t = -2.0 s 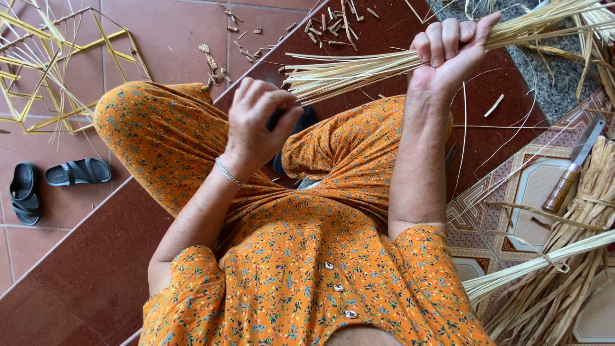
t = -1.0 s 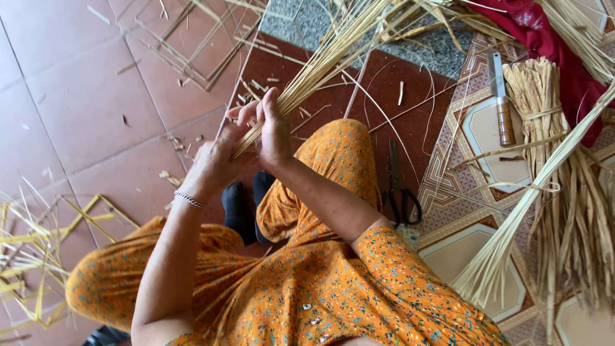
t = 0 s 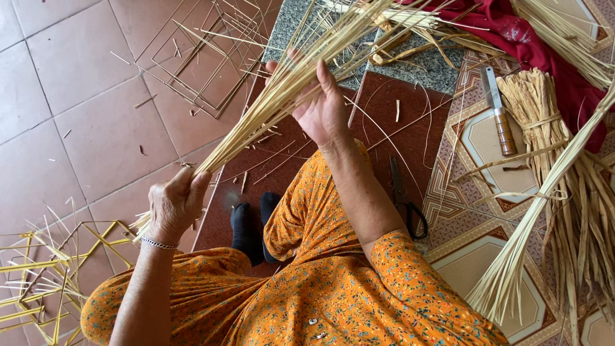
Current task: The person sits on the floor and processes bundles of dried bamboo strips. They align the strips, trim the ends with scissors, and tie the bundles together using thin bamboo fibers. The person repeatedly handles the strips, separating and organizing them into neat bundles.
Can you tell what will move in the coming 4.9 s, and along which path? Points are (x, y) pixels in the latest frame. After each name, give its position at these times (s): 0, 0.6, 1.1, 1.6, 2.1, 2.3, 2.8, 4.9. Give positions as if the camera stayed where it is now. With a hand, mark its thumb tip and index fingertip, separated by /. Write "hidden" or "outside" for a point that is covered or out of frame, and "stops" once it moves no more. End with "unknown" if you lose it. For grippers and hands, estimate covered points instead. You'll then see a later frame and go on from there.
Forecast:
bundle of pale bamboo strips: (293, 79) (317, 86) (315, 106) (320, 107) (319, 103) (316, 102) (308, 105) hidden
single thin bamboo strip: hidden hidden hidden hidden hidden (363, 75) (365, 87) (429, 97)
left hand: (207, 173)/(199, 185) (219, 182)/(205, 194) (231, 187)/(215, 200) (237, 187)/(222, 197) (235, 187)/(220, 197) (236, 183)/(223, 193) (235, 185)/(224, 196) (54, 198)/(65, 203)
right hand: (326, 65)/(296, 53) (352, 56)/(358, 33) (318, 100)/(312, 100) (326, 109)/(319, 103) (331, 77)/(341, 71) (343, 72)/(350, 69) (331, 93)/(327, 99) (524, 52)/(509, 57)

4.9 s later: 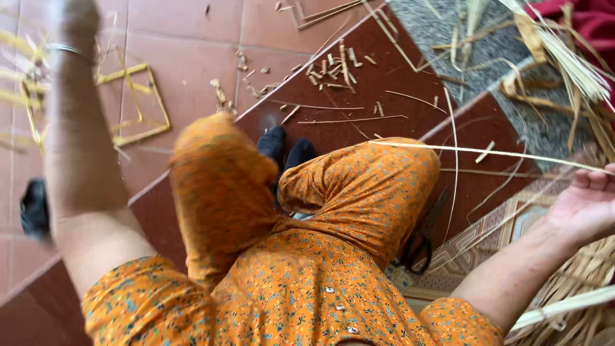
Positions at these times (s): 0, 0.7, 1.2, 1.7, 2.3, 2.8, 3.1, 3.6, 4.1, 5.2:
bundle of pale bamboo strips: hidden (252, 99) (237, 88) (226, 58) (324, 67) (337, 76) (328, 73) (281, 63) (224, 51) (266, 57)
single thin bamboo strip: (509, 154) (532, 122) (554, 65) hidden hidden hidden hidden hidden hidden hidden
single thin bamboo strip: hidden hidden hidden hidden hidden (407, 79) (403, 61) (529, 134) hidden hidden
left hand: (103, 4)/(111, 16) (244, 153)/(239, 154) (233, 148)/(230, 149) (226, 130)/(219, 123) (267, 149)/(263, 139) (277, 151)/(271, 140) (275, 148)/(268, 138) (254, 141)/(254, 134) (207, 119)/(216, 123) (231, 149)/(243, 160)
right hand: outside outside outside (497, 96)/(486, 101) (315, 81)/(320, 51) (343, 68)/(340, 75) (416, 48)/(400, 57) outside (596, 239)/(600, 240) (287, 73)/(279, 64)

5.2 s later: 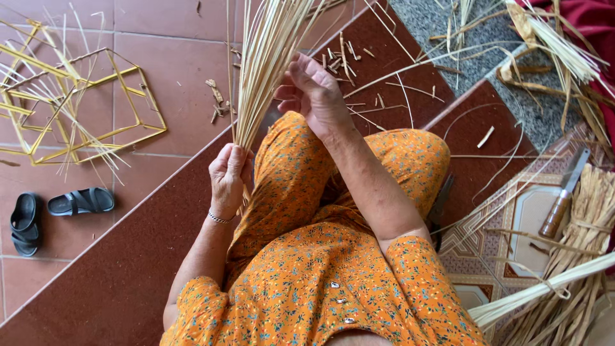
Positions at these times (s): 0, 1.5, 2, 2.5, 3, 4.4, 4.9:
bundle of pale bamboo strips: (269, 53) (298, 51) (301, 52) (313, 63) (319, 71) (327, 62) (320, 59)
left hand: (238, 148)/(249, 158) (245, 173)/(250, 175) (243, 176)/(249, 175) (246, 175)/(252, 176) (248, 179)/(252, 176) (244, 176)/(249, 174) (241, 175)/(249, 174)
right hand: (295, 68)/(284, 59) (307, 57)/(313, 46) (306, 56)/(315, 38) (353, 55)/(355, 46) (335, 26)/(336, 27) (348, 47)/(348, 44) (357, 55)/(354, 47)

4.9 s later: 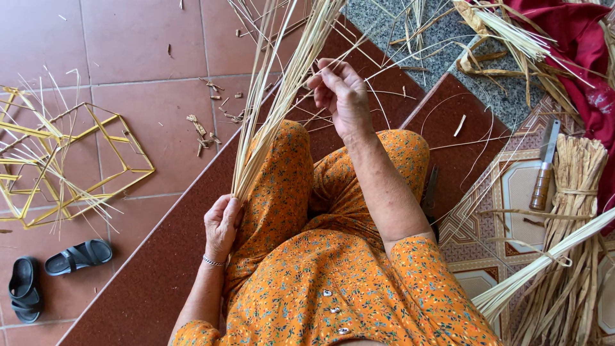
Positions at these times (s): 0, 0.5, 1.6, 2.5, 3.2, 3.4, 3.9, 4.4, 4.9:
bundle of pale bamboo strips: (291, 79) (292, 76) (278, 77) (418, 73) (386, 99) (376, 104) (326, 109) (307, 116) (325, 151)
left hand: (234, 202)/(242, 200) (232, 201)/(241, 200) (251, 157)/(261, 159) (341, 89)/(349, 86) (336, 104)/(329, 104) (330, 108)/(327, 109) (340, 105)/(339, 95) (315, 118)/(322, 134) (339, 163)/(347, 135)
right hand: (324, 71)/(321, 63) (316, 66)/(314, 56) (259, 134)/(245, 122) (417, 146)/(415, 135) (389, 186)/(388, 179) (383, 186)/(382, 179) (372, 189)/(370, 178) (380, 172)/(382, 169) (349, 161)/(354, 167)

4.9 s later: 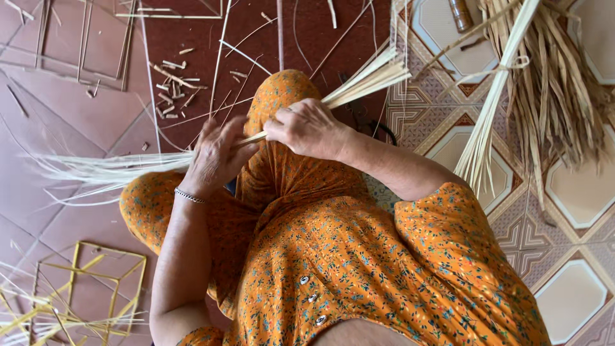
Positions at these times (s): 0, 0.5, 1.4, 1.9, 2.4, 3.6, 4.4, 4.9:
bundle of pale bamboo strips: (240, 142) (217, 137) (120, 114) (141, 108) (171, 92) (193, 116) (190, 92) (188, 91)
flat brown tying fiber: hidden hidden hidden hidden outside (229, 16) (213, 77) (208, 81)
left hand: (256, 144)/(241, 115) (220, 139)/(222, 129) (109, 101)/(133, 98) (139, 100)/(148, 96) (172, 84)/(180, 83) (232, 86)/(226, 88) (197, 64)/(200, 60) (199, 68)/(196, 65)
right hand: (271, 129)/(280, 130) (241, 127)/(254, 119) (290, 22)/(290, 27) unknown

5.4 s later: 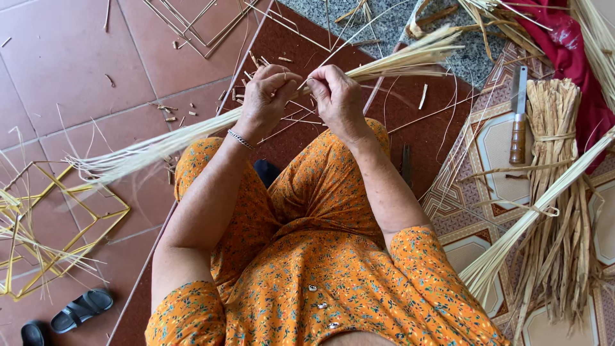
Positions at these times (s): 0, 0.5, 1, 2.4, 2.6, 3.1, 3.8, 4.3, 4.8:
bundle of pale bamboo strips: (269, 104) (275, 108) (265, 102) (245, 114) (256, 107) (258, 115) (281, 113) (285, 117) (317, 111)
flat brown tying fiber: (302, 89) (288, 97) (274, 92) (255, 125) (276, 123) (266, 137) (282, 90) (293, 78) (394, 76)
left hand: (297, 84)/(300, 79) (289, 97)/(287, 91) (266, 95)/(271, 91) (267, 102)/(275, 98) (271, 109)/(277, 100) (290, 100)/(286, 94) (288, 94)/(284, 95) (293, 109)/(279, 110) (271, 127)/(258, 119)
right hand: (306, 77)/(311, 78) (297, 86)/(302, 89) (283, 71)/(278, 68) (273, 107)/(281, 100) (274, 110)/(280, 106) (293, 106)/(291, 95) (330, 115)/(329, 121) (354, 111)/(353, 118) (449, 97)/(446, 94)

